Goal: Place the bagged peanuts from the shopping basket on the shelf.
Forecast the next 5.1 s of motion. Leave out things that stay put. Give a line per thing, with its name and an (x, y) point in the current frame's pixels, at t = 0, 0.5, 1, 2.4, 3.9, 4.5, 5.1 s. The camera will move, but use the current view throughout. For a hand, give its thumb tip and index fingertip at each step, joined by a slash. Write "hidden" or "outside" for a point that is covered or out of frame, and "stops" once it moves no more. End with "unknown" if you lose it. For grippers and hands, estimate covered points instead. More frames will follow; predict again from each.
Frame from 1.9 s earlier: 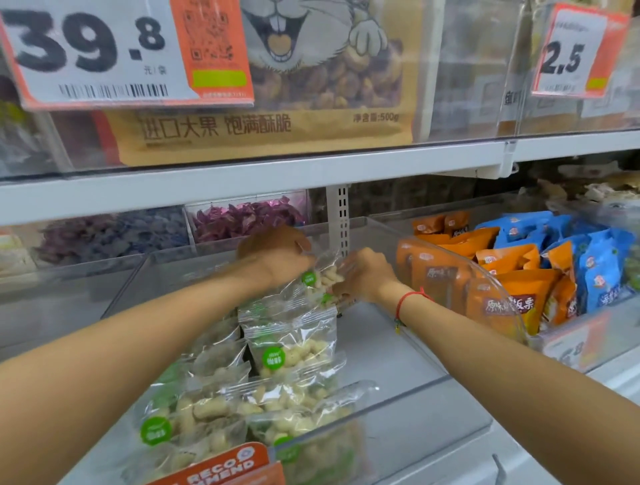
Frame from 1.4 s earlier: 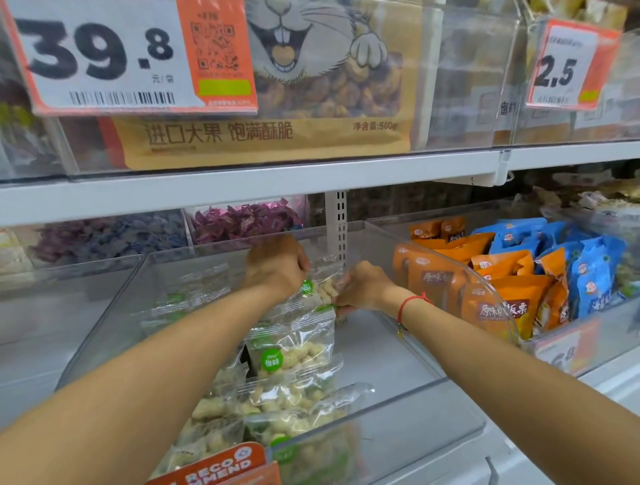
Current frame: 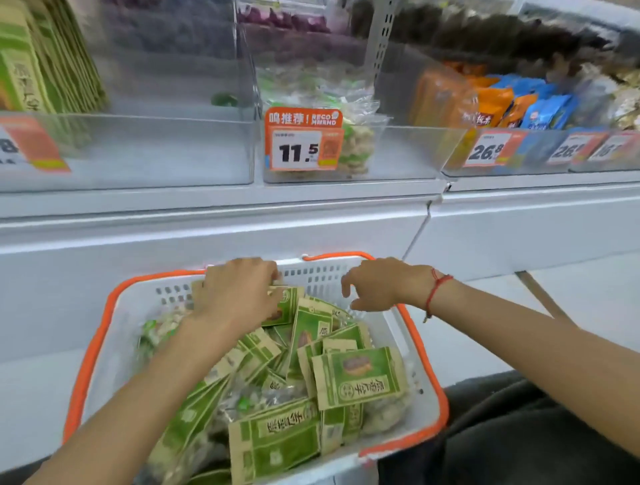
clear bag of peanuts: (262, 402) (262, 402) (260, 394) (244, 288) (312, 247) (438, 66) (370, 103)
clear bag of peanuts: (386, 412) (386, 412) (379, 417) (265, 281) (326, 243) (438, 60) (366, 95)
left hand: (284, 284)/(282, 274) (270, 401)/(264, 392) (266, 367)/(267, 358) (229, 285)/(248, 280) (324, 249)/(305, 222) (401, 83)/(385, 40) (366, 73)/(360, 73)
right hand: (345, 302)/(336, 290) (343, 386)/(324, 333) (379, 419)/(365, 395) (286, 309)/(275, 308) (329, 266)/(339, 213) (434, 90)/(453, 40) (368, 113)/(373, 92)

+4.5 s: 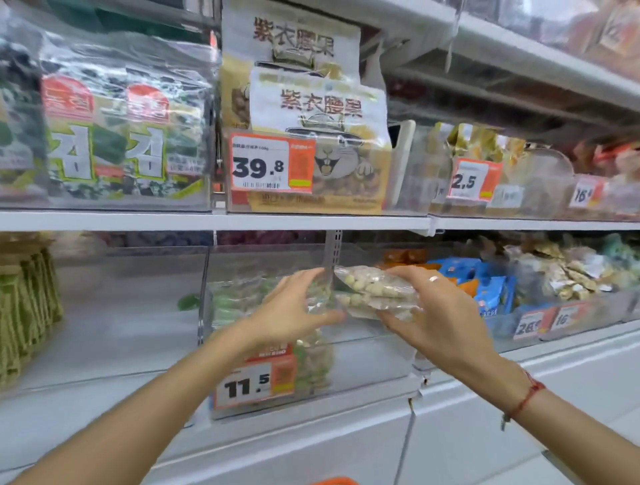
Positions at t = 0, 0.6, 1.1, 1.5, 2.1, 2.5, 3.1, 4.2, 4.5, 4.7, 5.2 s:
clear bag of peanuts: (372, 303) (326, 304) (331, 308) (328, 304) (329, 303) hidden hidden hidden hidden hidden hidden
clear bag of peanuts: (375, 283) (324, 290) (331, 288) (327, 293) (323, 293) (323, 293) hidden hidden hidden hidden hidden
left hand: (345, 309)/(327, 266) (318, 282)/(314, 278) (324, 294)/(323, 267) (317, 291)/(324, 272) (327, 280)/(323, 263) (266, 458)/(275, 418) outside outside outside outside outside
right hand: (376, 313)/(382, 274) (328, 308)/(331, 285) (328, 302)/(333, 259) (330, 310)/(329, 273) (340, 303)/(344, 271) (310, 482)/(296, 441) outside outside outside outside outside

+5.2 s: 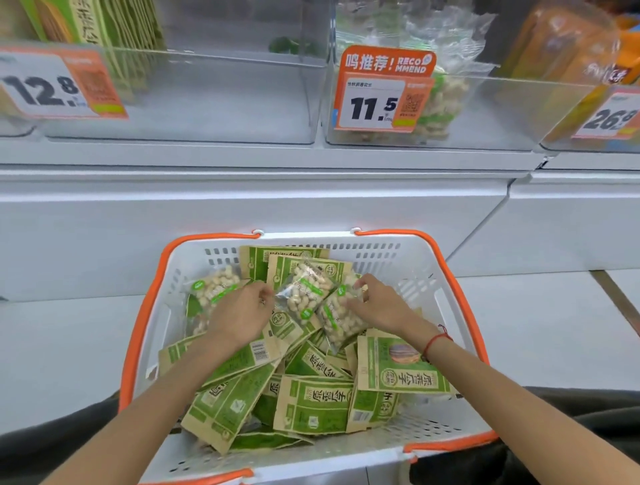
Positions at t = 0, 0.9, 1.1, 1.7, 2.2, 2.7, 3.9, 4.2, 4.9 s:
clear bag of peanuts: (305, 290) (303, 284) (324, 266) (408, 174) outside outside (473, 50) (474, 47) (478, 42)
clear bag of peanuts: (341, 313) (349, 302) (364, 283) (436, 197) outside (536, 28) (470, 79) (474, 77) (479, 74)
left hand: (273, 293)/(274, 286) (315, 262)/(308, 250) (338, 245)/(333, 245) (440, 197)/(402, 170) (615, 57)/outside (531, 35)/outside (481, 57)/(470, 16) (481, 59)/(460, 30) (475, 42)/(483, 6)
right hand: (343, 298)/(353, 286) (358, 281)/(351, 262) (369, 259)/(364, 239) (431, 151)/(434, 96) (635, 51)/outside (535, 39)/outside (478, 80)/(481, 22) (482, 61)/(482, 28) (500, 53)/(493, 31)

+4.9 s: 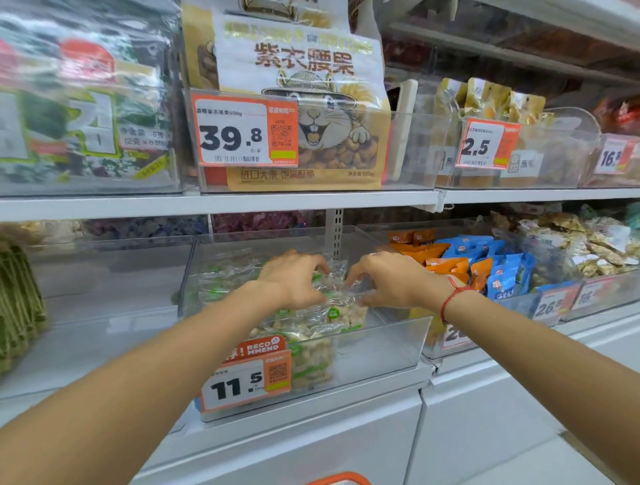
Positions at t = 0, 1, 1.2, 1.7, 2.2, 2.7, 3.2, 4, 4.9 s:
clear bag of peanuts: hidden outside outside outside outside outside outside (376, 271) (352, 325)
clear bag of peanuts: hidden hidden hidden outside outside outside outside (360, 276) (347, 306)
left hand: (329, 293)/(329, 265) outside outside outside outside outside (118, 449)/outside (369, 296)/(355, 249) (346, 315)/(339, 307)
right hand: (351, 298)/(342, 281) outside outside outside outside outside outside (377, 293)/(380, 224) (369, 314)/(352, 297)

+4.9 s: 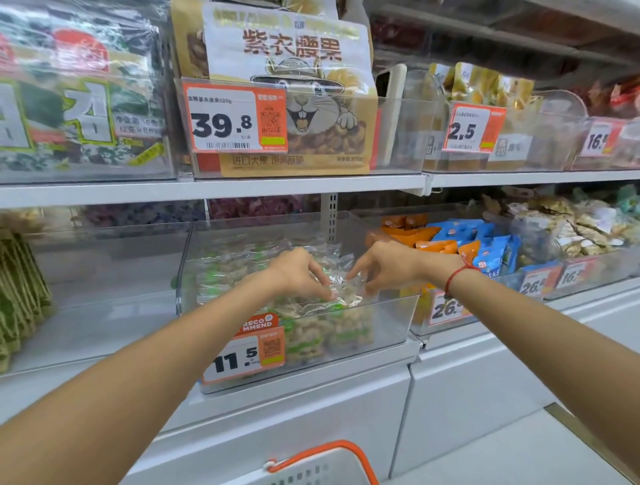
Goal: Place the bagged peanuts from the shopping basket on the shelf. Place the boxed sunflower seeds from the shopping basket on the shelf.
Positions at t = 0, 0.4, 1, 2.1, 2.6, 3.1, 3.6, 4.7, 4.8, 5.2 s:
clear bag of peanuts: (343, 305) (344, 309) (348, 318) (348, 318) (348, 318) (348, 318) (348, 318) hidden hidden hidden
clear bag of peanuts: (338, 287) (339, 288) (320, 313) hidden hidden hidden hidden hidden hidden hidden
left hand: (337, 295)/(330, 288) (330, 295)/(330, 284) outside outside outside outside outside outside outside outside
right hand: (358, 293)/(343, 278) (357, 293)/(342, 275) outside outside outside outside outside outside outside outside

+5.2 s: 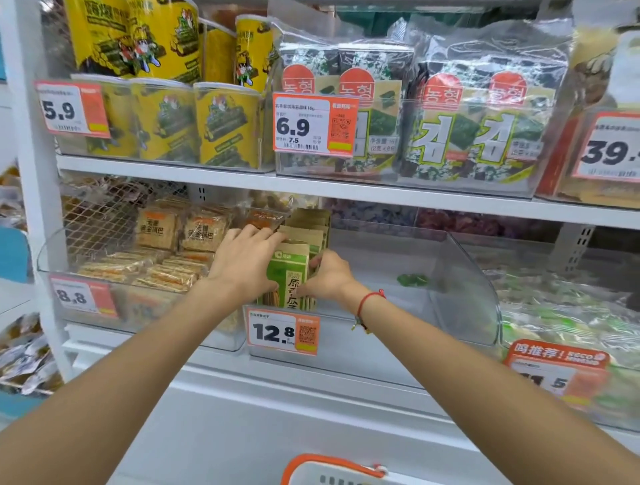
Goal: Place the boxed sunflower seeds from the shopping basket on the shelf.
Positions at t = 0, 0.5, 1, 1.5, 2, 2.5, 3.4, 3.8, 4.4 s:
green sunflower seed pack: outside outside outside outside outside outside (356, 393) (282, 239) (287, 273)
green sunflower seed pack: hidden hidden hidden outside outside outside (372, 396) (287, 244) (281, 290)
left hand: (284, 280)/(289, 225) (285, 273)/(284, 224) (284, 280)/(286, 227) (327, 350)/(329, 340) outside outside (326, 313)/(351, 357) (286, 254)/(291, 218) (269, 286)/(289, 231)
right hand: (292, 292)/(309, 266) (292, 285)/(307, 268) (294, 299)/(309, 268) (368, 397)/(360, 386) outside outside (374, 390)/(378, 381) (291, 254)/(304, 223) (291, 296)/(300, 268)

